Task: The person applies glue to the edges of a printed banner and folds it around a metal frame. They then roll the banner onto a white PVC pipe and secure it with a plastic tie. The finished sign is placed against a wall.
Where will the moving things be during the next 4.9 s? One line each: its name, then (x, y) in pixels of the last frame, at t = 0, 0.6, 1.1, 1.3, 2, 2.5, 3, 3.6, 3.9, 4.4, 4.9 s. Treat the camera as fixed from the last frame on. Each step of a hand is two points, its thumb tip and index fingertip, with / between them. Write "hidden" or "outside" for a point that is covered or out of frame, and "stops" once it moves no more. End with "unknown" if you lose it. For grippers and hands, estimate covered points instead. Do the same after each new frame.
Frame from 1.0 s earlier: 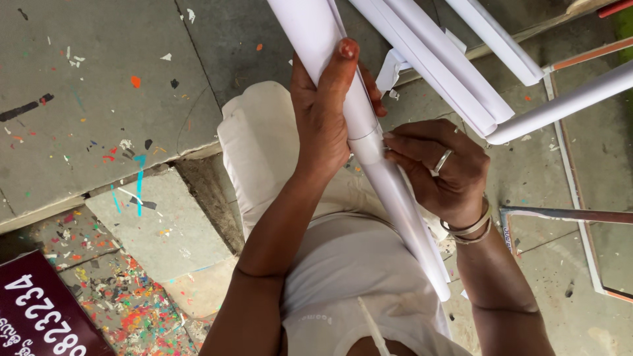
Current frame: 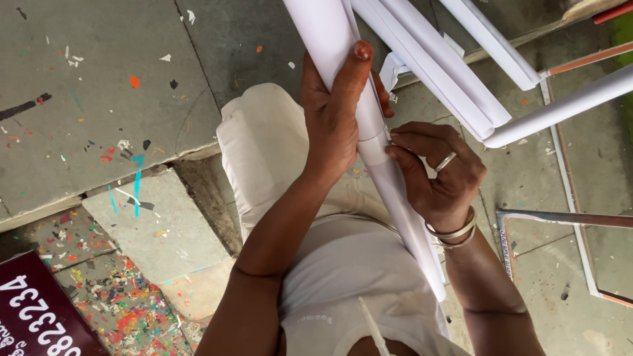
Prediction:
long rolled white sheet: (368, 127) (372, 131) (375, 135) (373, 139) (354, 138) (367, 132) (372, 136) (365, 139) (348, 147) (333, 154) (325, 160)
white paper tape strip: (376, 148) (381, 151) (383, 157) (384, 157) (377, 155) (379, 150) (392, 154) (401, 151) (370, 159) (372, 166) (365, 204)
left hand: (362, 51)/(357, 48) (364, 54)/(358, 51) (370, 65)/(372, 60) (344, 80)/(370, 71) (315, 90)/(346, 90) (319, 66)/(347, 53) (356, 109)/(369, 75) (284, 91)/(339, 95) (304, 100)/(307, 98) (301, 128)/(307, 112) (303, 146)/(286, 109)
right hand: (392, 145)/(400, 136) (406, 142)/(408, 133) (400, 142)/(407, 139) (404, 144)/(408, 137) (435, 136)/(418, 117) (384, 159)/(397, 157) (407, 158)/(415, 151) (419, 156)/(434, 152) (379, 169)/(387, 162) (391, 168)/(398, 158) (365, 245)/(367, 240)

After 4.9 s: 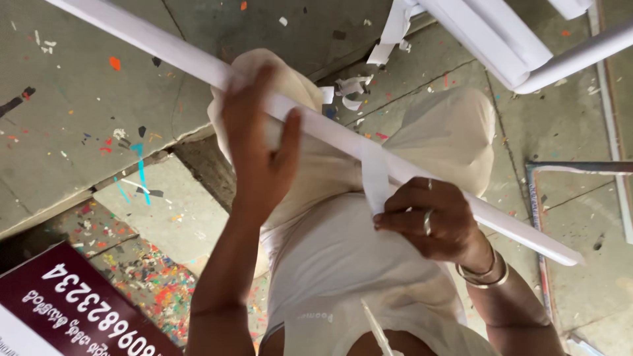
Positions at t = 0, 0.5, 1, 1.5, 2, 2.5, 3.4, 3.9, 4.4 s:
long rolled white sheet: (326, 131) (316, 129) (329, 126) (337, 127) (337, 125) (336, 121) (323, 114) (327, 128) (332, 112)
white paper tape strip: (375, 178) (376, 187) (388, 184) (422, 159) (407, 148) (412, 152) (371, 99) (358, 98) hidden
left hand: (299, 118)/(273, 77) (372, 165)/(360, 140) (384, 147)/(404, 137) (406, 152)/(400, 147) (410, 156)/(397, 140) (413, 138)/(401, 138) (384, 59)/(383, 85) (368, 33)/(369, 59) outside
right hand: (378, 222)/(379, 219) (389, 229)/(393, 226) (409, 227)/(408, 220) (453, 190)/(456, 161) (413, 151)/(425, 146) (407, 145)/(414, 139) (454, 106)/(464, 73) (389, 150)/(417, 113) (402, 131)/(431, 85)

